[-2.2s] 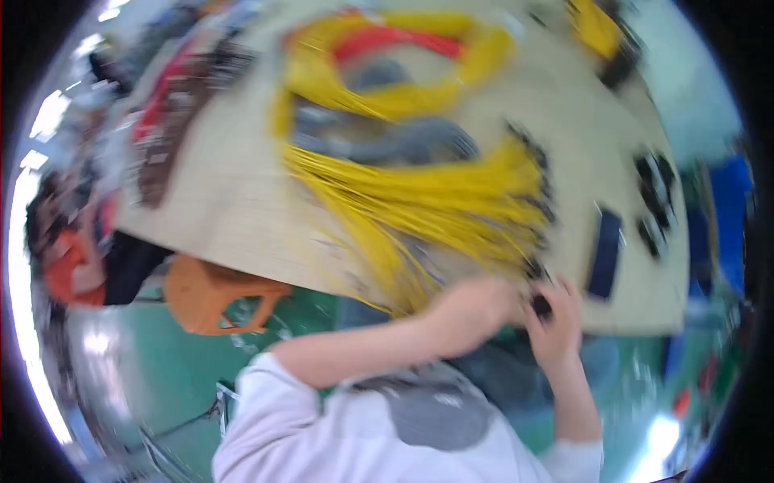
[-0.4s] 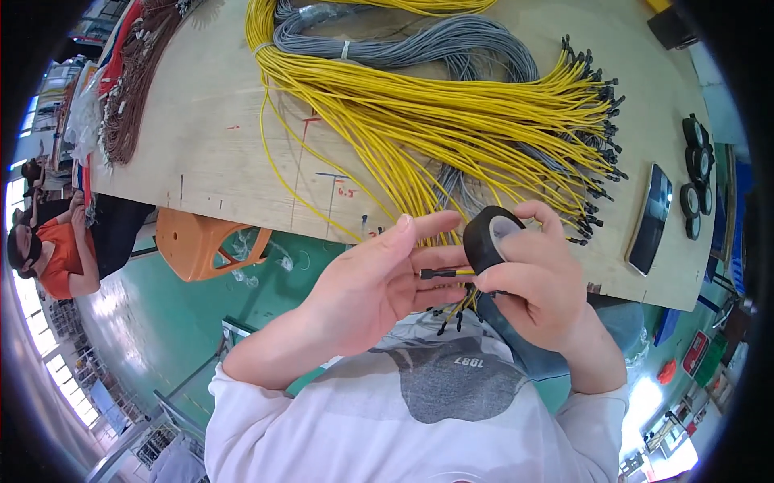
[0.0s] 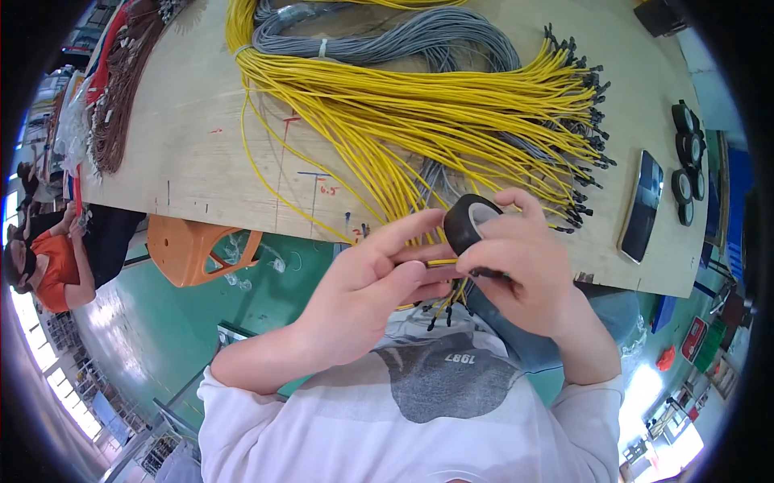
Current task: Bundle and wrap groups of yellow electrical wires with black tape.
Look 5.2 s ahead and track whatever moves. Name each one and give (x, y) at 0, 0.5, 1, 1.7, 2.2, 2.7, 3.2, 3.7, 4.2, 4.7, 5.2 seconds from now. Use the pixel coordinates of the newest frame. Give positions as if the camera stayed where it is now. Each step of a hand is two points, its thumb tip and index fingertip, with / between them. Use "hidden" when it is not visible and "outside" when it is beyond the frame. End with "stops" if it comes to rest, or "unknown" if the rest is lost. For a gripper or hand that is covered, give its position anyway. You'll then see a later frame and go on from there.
black tape roll: (470, 225) (472, 228) (454, 231) (469, 297) (475, 287) (415, 261) (401, 239) (460, 319) (530, 303) (510, 301) (492, 312)
yellow and grey wire pair: (443, 262) (438, 269) (437, 268) (465, 247) (459, 236) (454, 224) (417, 168) (448, 217) (474, 239) (468, 246) (464, 255)
left hand: (424, 264)/(434, 214) (410, 274)/(419, 221) (418, 287)/(434, 267) (436, 280)/(442, 269) (439, 288)/(445, 274) (411, 293)/(430, 279) (406, 287)/(416, 277) (468, 336)/(477, 293) (493, 282)/(508, 293) (476, 289)/(474, 289) (470, 300)/(462, 294)
right hand: (476, 274)/(464, 265) (484, 267)/(473, 255) (463, 277)/(447, 265) (461, 285)/(452, 265) (448, 277)/(448, 244) (450, 280)/(450, 264) (403, 241)/(400, 203) (464, 399)/(459, 254) (506, 302)/(500, 267) (497, 301)/(503, 278) (486, 306)/(476, 314)

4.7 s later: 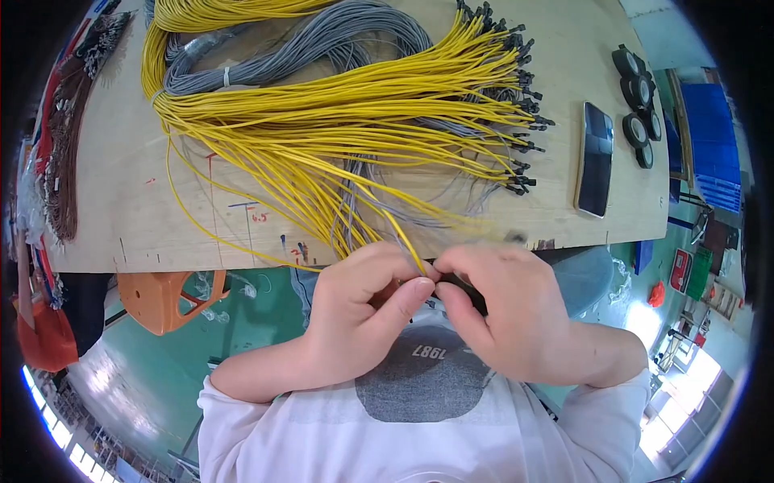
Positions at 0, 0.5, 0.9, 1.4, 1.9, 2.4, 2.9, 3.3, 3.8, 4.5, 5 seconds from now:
black tape roll: (462, 292) (447, 306) (470, 324) (511, 300) (352, 249) (358, 228) (367, 236) (389, 217) (493, 237) (522, 232) (453, 220)
yellow and grey wire pair: (408, 244) (407, 253) (406, 270) (369, 255) hidden hidden hidden hidden hidden hidden hidden
yellow and grey wire pair: hidden hidden hidden hidden (339, 279) (332, 273) (367, 281) (365, 268) (366, 246) (411, 246) (428, 254)
left hand: (425, 286)/(424, 286) (423, 297)/(413, 293) (434, 306)/(423, 331) (373, 302)/(376, 318) (342, 300)/(329, 294) (337, 281)/(322, 253) (359, 290)/(376, 298) (345, 284)/(344, 278) (341, 284)/(337, 280) (408, 291)/(415, 275) (422, 261)/(424, 251)
right hand: (449, 294)/(448, 271) (439, 301)/(433, 310) (466, 328)/(465, 335) (505, 333)/(502, 318) (359, 270)/(331, 254) (369, 262)/(338, 232) (386, 273)/(358, 250) (403, 266)/(382, 227) (485, 264)/(479, 256) (507, 248)/(516, 230) (439, 274)/(459, 217)

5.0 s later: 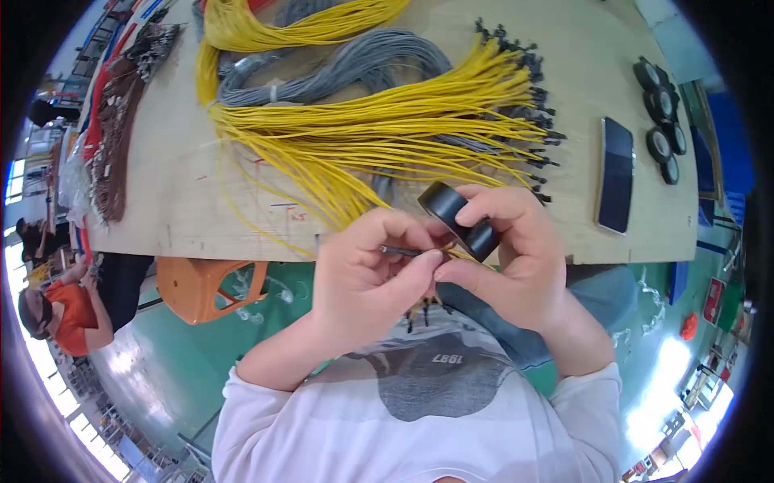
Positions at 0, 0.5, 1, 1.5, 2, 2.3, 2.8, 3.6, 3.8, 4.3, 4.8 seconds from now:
black tape roll: (458, 221) (397, 231) (413, 218) (406, 233) (405, 237) (398, 239) (408, 241) (438, 307) (438, 299) (403, 292) (369, 300)
yellow and grey wire pair: (435, 251) (364, 266) (376, 255) (376, 268) (379, 273) (378, 257) (390, 266) (422, 251) (417, 243) (407, 249) (378, 278)
left hand: (430, 258)/(432, 248) (286, 225)/(364, 213) (349, 268)/(350, 213) (347, 279)/(359, 225) (351, 282)/(364, 230) (364, 281)/(373, 258) (385, 283)/(378, 265) (401, 289)/(400, 282) (397, 293)/(397, 282) (387, 286)/(385, 284) (351, 284)/(347, 271)
right hand: (446, 271)/(463, 218) (407, 267)/(388, 250) (417, 248)/(407, 223) (418, 266)/(403, 246) (416, 267)/(402, 242) (420, 274)/(391, 263) (423, 275)/(400, 264) (429, 296)/(420, 286) (419, 286)/(411, 273) (408, 279)/(400, 261) (399, 284)/(391, 267)

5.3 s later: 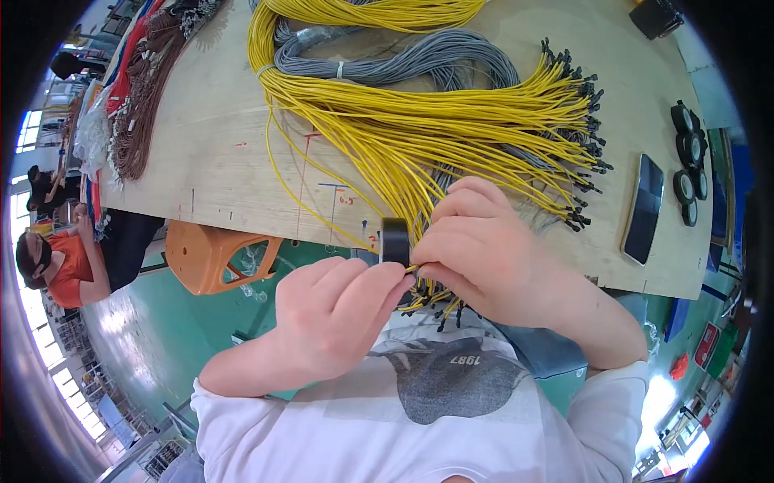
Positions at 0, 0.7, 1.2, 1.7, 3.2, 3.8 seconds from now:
black tape roll: (394, 243) (516, 322) (508, 294) (486, 316) (596, 182) (485, 218)
yellow and grey wire pair: (412, 268) (475, 254) (446, 255) (445, 273) hidden hidden
yellow and grey wire pair: hidden hidden hidden hidden (543, 225) (445, 242)
left hand: (399, 279)/(395, 273) (485, 324)/(512, 284) (475, 285)/(479, 275) (460, 312)/(438, 329) (548, 234)/(550, 222) (418, 243)/(445, 226)
right hand: (430, 277)/(426, 256) (548, 340)/(543, 268) (487, 294)/(480, 291) (481, 325)/(474, 334) (564, 253)/(610, 163) (482, 250)/(479, 231)

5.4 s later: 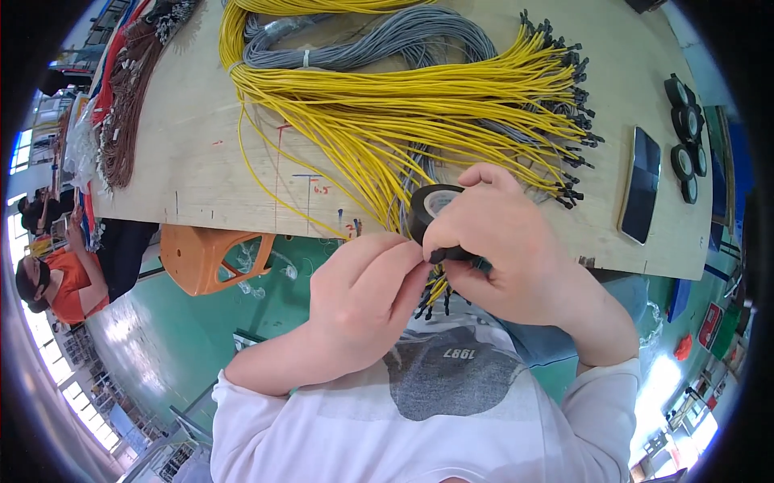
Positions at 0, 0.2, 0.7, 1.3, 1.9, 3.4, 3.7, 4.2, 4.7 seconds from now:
black tape roll: (440, 220) (490, 206) (458, 297) (406, 277) (382, 244) hidden (575, 186) (650, 176) (533, 234)
yellow and grey wire pair: (427, 260) (441, 244) (460, 238) (428, 233) (389, 284) (312, 194) (327, 221) (394, 227) hidden
yellow and grey wire pair: hidden hidden hidden hidden hidden hidden hidden (581, 157) (486, 222)
left hand: (416, 269)/(420, 255) (420, 260)/(418, 251) (434, 275)/(433, 265) (401, 274)/(392, 272) (389, 291)/(389, 276) (307, 230)/(316, 231) (320, 286)/(322, 257) (375, 295)/(381, 222) (463, 265)/(471, 238)
right hand: (457, 259)/(439, 257) (492, 255)/(483, 245) (459, 279)/(447, 257) (429, 291)/(424, 258) (433, 281)/(423, 266) (570, 289)/(566, 297) (563, 205)/(570, 188) (623, 191)/(646, 172) (500, 289)/(501, 265)

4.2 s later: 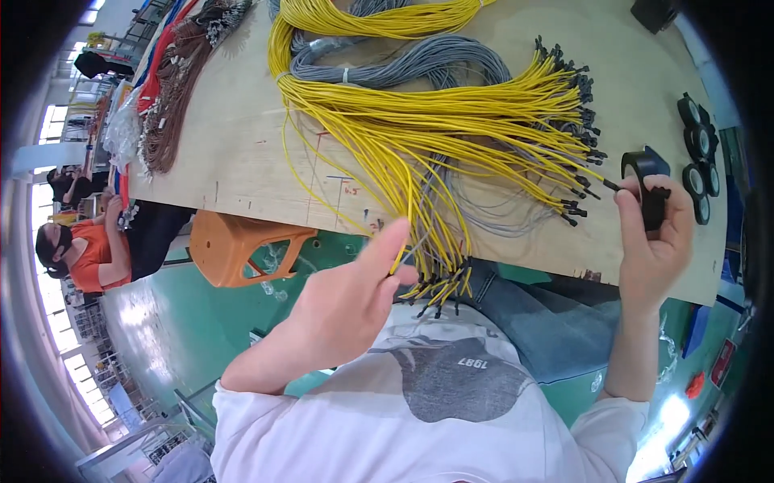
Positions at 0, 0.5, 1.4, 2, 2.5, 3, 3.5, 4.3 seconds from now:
black tape roll: (647, 184) (526, 229) (449, 180) (468, 177) (469, 179) (477, 182) (463, 244) (419, 210)
yellow and grey wire pair: (580, 169) (486, 220) (423, 221) (429, 215) (431, 219) (448, 202) (477, 185) (462, 156)
left hand: (386, 284)/(396, 217) (467, 261)/(474, 235) (415, 207)/(426, 167) (401, 213)/(399, 164) (395, 213)/(400, 171) (440, 224)/(442, 207) (441, 220)/(444, 218) (420, 186)/(414, 187)
right hand: (622, 200)/(642, 180) (497, 281)/(495, 253) (449, 230)/(435, 215) (468, 214)/(459, 193) (469, 217)/(460, 199) (480, 223)/(460, 205) (461, 223)/(452, 209) (447, 202)/(451, 190)

